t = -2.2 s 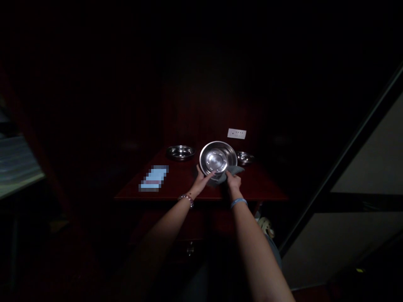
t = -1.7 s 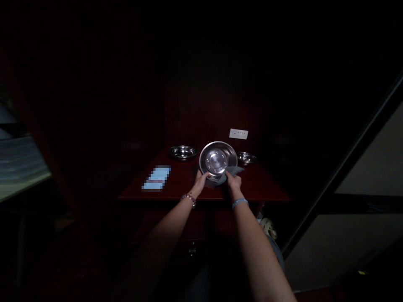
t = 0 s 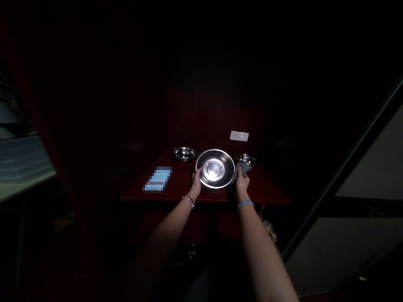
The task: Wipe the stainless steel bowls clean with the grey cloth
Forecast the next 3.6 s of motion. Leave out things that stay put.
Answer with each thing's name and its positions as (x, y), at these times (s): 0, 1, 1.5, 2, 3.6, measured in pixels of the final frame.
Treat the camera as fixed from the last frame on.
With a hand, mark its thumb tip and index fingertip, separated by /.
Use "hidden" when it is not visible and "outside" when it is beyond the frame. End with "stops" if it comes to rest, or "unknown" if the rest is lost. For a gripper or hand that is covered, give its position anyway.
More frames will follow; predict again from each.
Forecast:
grey cloth: (242, 169) (233, 158) (217, 170) (214, 177) (209, 172)
right hand: (239, 167)/(236, 170) (229, 173)/(231, 160) (214, 181)/(211, 168) (214, 179)/(217, 183) (204, 181)/(203, 175)

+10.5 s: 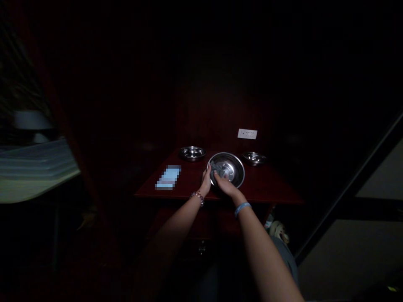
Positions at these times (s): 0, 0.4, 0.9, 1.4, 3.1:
deep stainless steel bowl: (225, 171) (229, 174) (225, 171) (215, 165) (230, 185)
grey cloth: hidden (227, 166) (224, 179) (257, 165) hidden
left hand: (211, 163)/(215, 164) (215, 164)/(219, 166) (212, 165)/(215, 165) (203, 163)/(204, 161) (217, 175)/(212, 173)

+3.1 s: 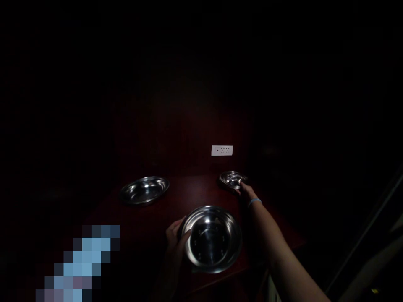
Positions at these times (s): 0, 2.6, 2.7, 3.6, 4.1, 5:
deep stainless steel bowl: (211, 238) (214, 237) (212, 237) (236, 184) stops
small stainless steel bowl: (233, 180) (216, 231) (215, 231) (236, 180) (233, 180) (234, 178)
left hand: (189, 226)/(181, 221) (195, 227)/(193, 218) (195, 225)/(194, 218) (226, 167)/(230, 174) (218, 166)/(224, 173) (209, 178)/(203, 168)
right hand: (238, 178)/(237, 180) (233, 229)/(235, 234) unknown

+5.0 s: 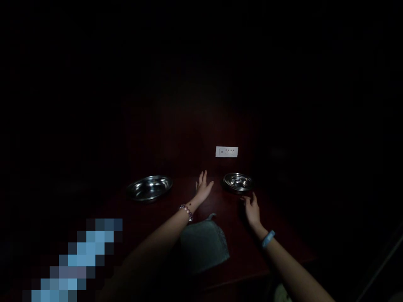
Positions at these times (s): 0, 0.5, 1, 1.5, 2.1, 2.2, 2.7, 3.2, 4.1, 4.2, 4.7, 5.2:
shallow stainless steel bowl: (150, 187) (150, 187) (148, 190) (150, 190) (162, 183) (171, 192) (181, 247) (185, 237) (192, 226) (193, 227) (193, 223) (194, 220)
grey cloth: (205, 245) (205, 245) (205, 245) (205, 245) (205, 245) (205, 245) (205, 245) (239, 245) (231, 241) (233, 238) (204, 225) (181, 247)
left hand: (212, 180)/(207, 170) (152, 199)/(154, 194) (152, 199)/(146, 200) (154, 191)/(147, 192) (164, 192)/(164, 191) (169, 212)/(171, 211) (185, 292)/(183, 292) (181, 277)/(189, 249) (170, 233)/(167, 223) (169, 234)/(167, 224) (167, 225)/(170, 207) (167, 220)/(170, 207)

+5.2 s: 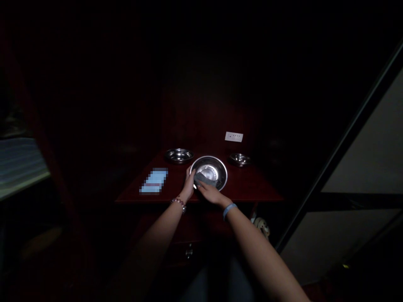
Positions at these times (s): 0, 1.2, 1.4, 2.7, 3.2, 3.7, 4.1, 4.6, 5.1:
grey cloth: (205, 180) (210, 184) (209, 185) (221, 185) (205, 183) (218, 177) (223, 176) (214, 172) (206, 183)
right hand: (198, 186)/(195, 180) (198, 190)/(196, 182) (200, 192)/(197, 184) (208, 190)/(207, 191) (209, 174)/(202, 175) (227, 168)/(221, 167) (236, 169)/(232, 168) (215, 177)/(212, 171) (203, 189)/(202, 188)

